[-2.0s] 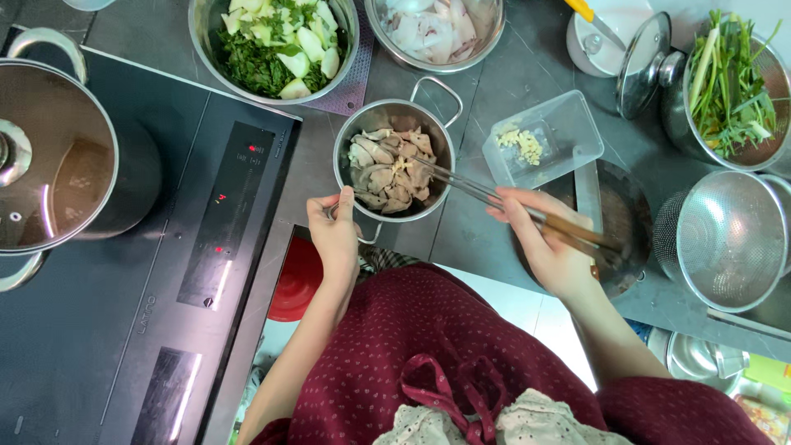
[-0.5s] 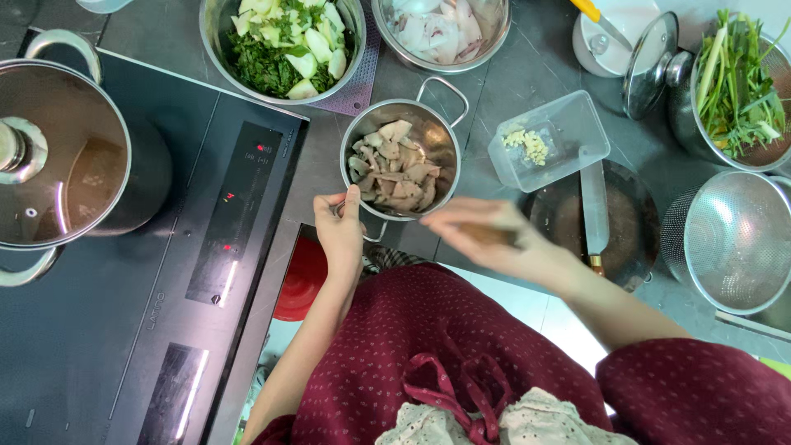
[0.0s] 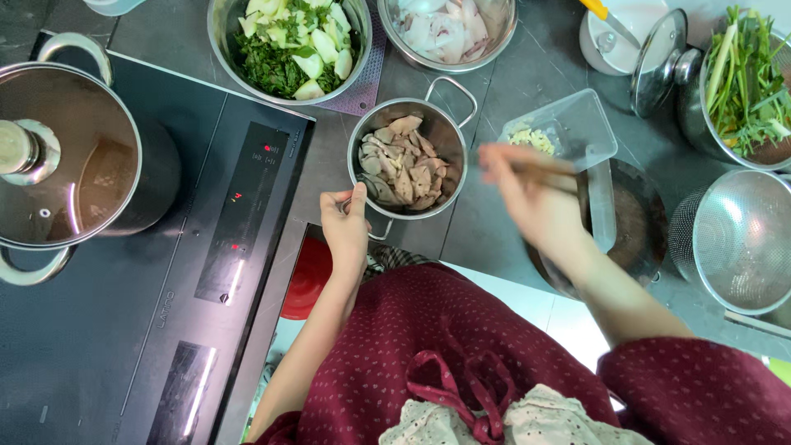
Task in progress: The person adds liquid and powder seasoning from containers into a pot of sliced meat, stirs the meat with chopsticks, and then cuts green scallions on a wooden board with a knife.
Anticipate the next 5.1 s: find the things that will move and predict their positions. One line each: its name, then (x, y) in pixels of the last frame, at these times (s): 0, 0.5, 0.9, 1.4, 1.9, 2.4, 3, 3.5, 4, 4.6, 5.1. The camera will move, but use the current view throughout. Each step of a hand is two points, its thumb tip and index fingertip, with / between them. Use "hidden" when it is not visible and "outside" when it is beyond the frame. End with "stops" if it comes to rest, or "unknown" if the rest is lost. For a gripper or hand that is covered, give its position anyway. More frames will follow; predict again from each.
pair of long metal chopsticks with wooden handles: (507, 167) (490, 143) (452, 228) (490, 141) (482, 173) (458, 183) (468, 189) (452, 178) (437, 215) (505, 198) (461, 171)
right hand: (499, 168)/(492, 157) (462, 157)/(453, 149) (439, 232)/(432, 221) (474, 138)/(472, 135) (475, 167)/(464, 163) (443, 177)/(437, 170) (467, 188)/(458, 178) (437, 182)/(431, 177) (421, 216)/(418, 214) (490, 196)/(479, 188) (450, 159)/(442, 157)

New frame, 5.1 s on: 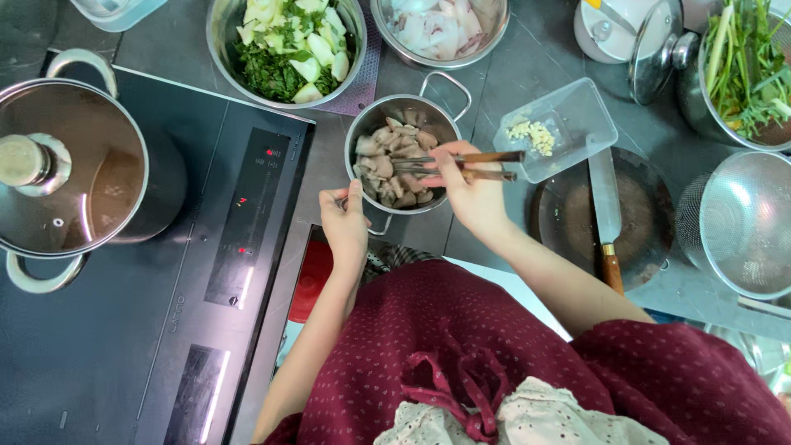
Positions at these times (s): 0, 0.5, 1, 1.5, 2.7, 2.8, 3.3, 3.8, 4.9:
pair of long metal chopsticks with wooden handles: (455, 166) (468, 182) (454, 159) (480, 173) (513, 205) (517, 204) (529, 168) (431, 225) (312, 99)
sliced meat: (397, 161) (398, 159) (395, 168) (394, 164) (403, 160) (402, 158) (421, 158) stops
left hand: (355, 183)/(351, 195) (353, 181)/(349, 193) (351, 180)/(348, 192) (354, 181)/(351, 194) (349, 186)/(342, 196) (347, 188)/(337, 197) (562, 170)/(575, 160) (443, 221)/(449, 214) (333, 102)/(347, 92)
right hand: (442, 154)/(435, 153) (461, 178)/(452, 173) (441, 161)/(435, 156) (479, 160)/(468, 165) (544, 201)/(527, 199) (544, 201)/(526, 201) (531, 216)/(518, 212) (652, 76)/(677, 27) unknown

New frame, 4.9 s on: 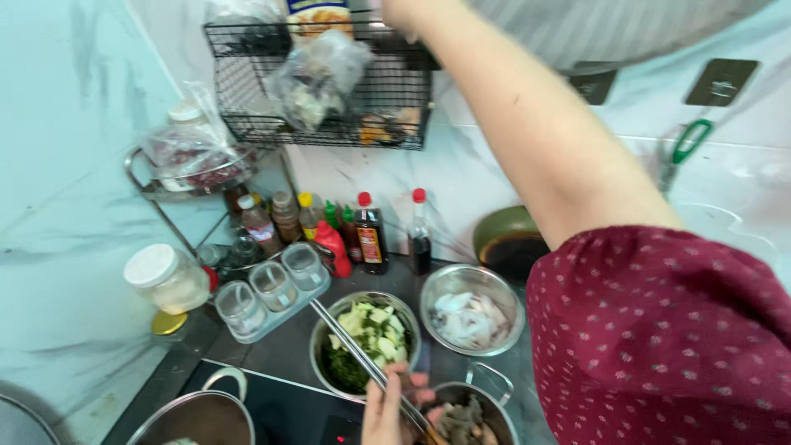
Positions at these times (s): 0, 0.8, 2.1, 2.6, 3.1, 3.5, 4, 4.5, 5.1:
pair of long metal chopsticks with wooden handles: (377, 375) (371, 373) (408, 401) (406, 387) (417, 385) (412, 392) outside outside outside
seasoning shaker with perforated metal cap: hidden hidden (446, 409) (442, 402) (450, 399) (444, 399) (446, 376) (449, 380) (449, 390)
left hand: (392, 378)/(402, 367) (379, 370)/(393, 363) (467, 439)/(414, 378) (465, 427)/(414, 374) (471, 425)/(423, 374) (469, 419)/(420, 377) (371, 444)/(328, 426) outside outside/(344, 443)
right hand: (380, 14)/(386, 7) (311, 240)/(306, 204) (447, 433)/(464, 384) (451, 435)/(447, 373) (456, 423)/(451, 377) (450, 424)/(449, 376) (465, 381)/(432, 370) (465, 385)/(438, 372) (463, 398)/(436, 383)

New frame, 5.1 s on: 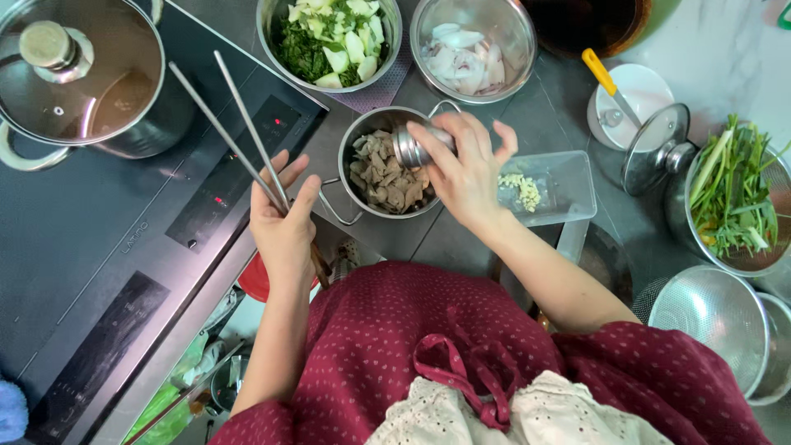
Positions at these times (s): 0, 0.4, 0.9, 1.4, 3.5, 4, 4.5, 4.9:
pair of long metal chopsticks with wooden handles: (262, 176) (265, 183) (301, 157) (419, 108) (353, 113) (359, 179) (376, 235) (301, 229)
small glass pot lid with metal knob: (658, 150) (658, 150) (658, 150) (658, 150) (658, 150) (658, 150) (645, 164) (636, 138)
seasoning shaker with perforated metal cap: (425, 145) (442, 160) (449, 154) (427, 160) hidden hidden hidden hidden
left hand: (316, 184)/(286, 159) (319, 187)/(291, 162) (359, 184)/(333, 155) (447, 185)/(417, 107) (366, 104)/(387, 92) (386, 182)/(398, 172) (404, 225)/(412, 216) (344, 224)/(332, 213)
right hand: (434, 162)/(416, 128) (456, 171)/(434, 136) (445, 179)/(455, 131) (431, 193)/(436, 134) unknown

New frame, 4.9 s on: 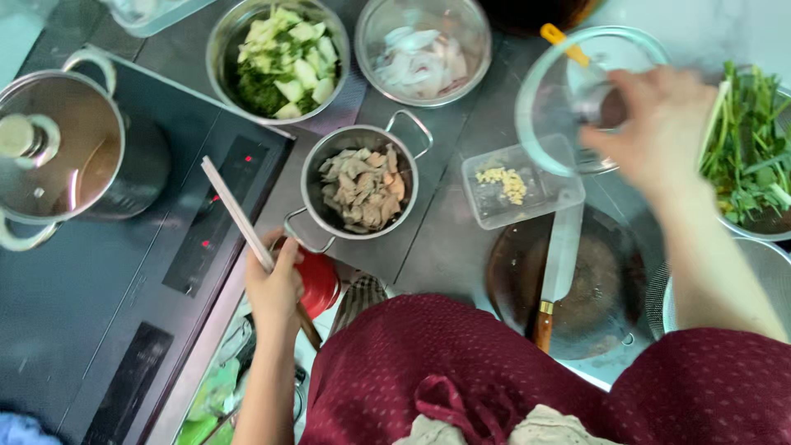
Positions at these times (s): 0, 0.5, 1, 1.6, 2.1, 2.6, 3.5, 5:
pair of long metal chopsticks with wooden handles: (261, 251) (272, 230) (312, 179) (400, 128) (396, 120) stops
small glass pot lid with metal knob: (593, 101) (353, 181) (341, 151) stops
large kitchen knife with wooden handle: (555, 278) (555, 278) (555, 278) (555, 278) (555, 278) (555, 278) (595, 279) (691, 273)
small bunch of green scallions: hidden hidden hidden hidden hidden hidden (786, 168) outside
left hand: (293, 241)/(285, 232) (289, 228)/(289, 226) (322, 186)/(332, 182) (412, 208)/(421, 184) (414, 216)/(425, 200) (552, 259)/(553, 247) (593, 308)/(589, 243) (693, 272)/(694, 240)
right hand: (592, 141)/(611, 95) (346, 197)/(329, 146) (349, 254)/(349, 223) (421, 174)/(427, 154) (487, 194)/(492, 172) (718, 262)/(721, 250) (786, 187)/outside outside

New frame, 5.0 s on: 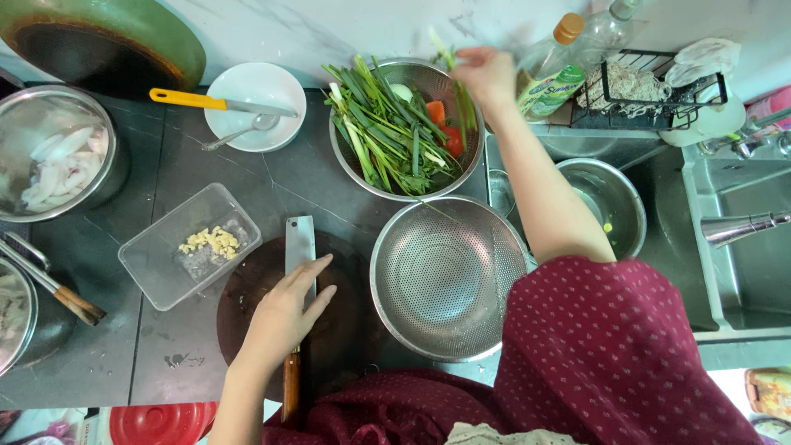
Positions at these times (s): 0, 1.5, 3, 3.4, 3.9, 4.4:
large kitchen knife with wooden handle: (297, 309) (302, 337) stops
small bunch of green scallions: (459, 87) (369, 248) (310, 260) (270, 293) (256, 288) (321, 288)
left hand: (333, 292)/(328, 256) (382, 212)/(394, 207) (334, 248)/(346, 240) (254, 254)/(277, 259) (261, 255)/(284, 258) (330, 259)/(344, 262)
right hand: (450, 80)/(457, 58) (514, 72)/(511, 68) (368, 296)/(351, 274) (357, 319)/(343, 309) (364, 299)/(360, 292) (364, 263)/(363, 237)

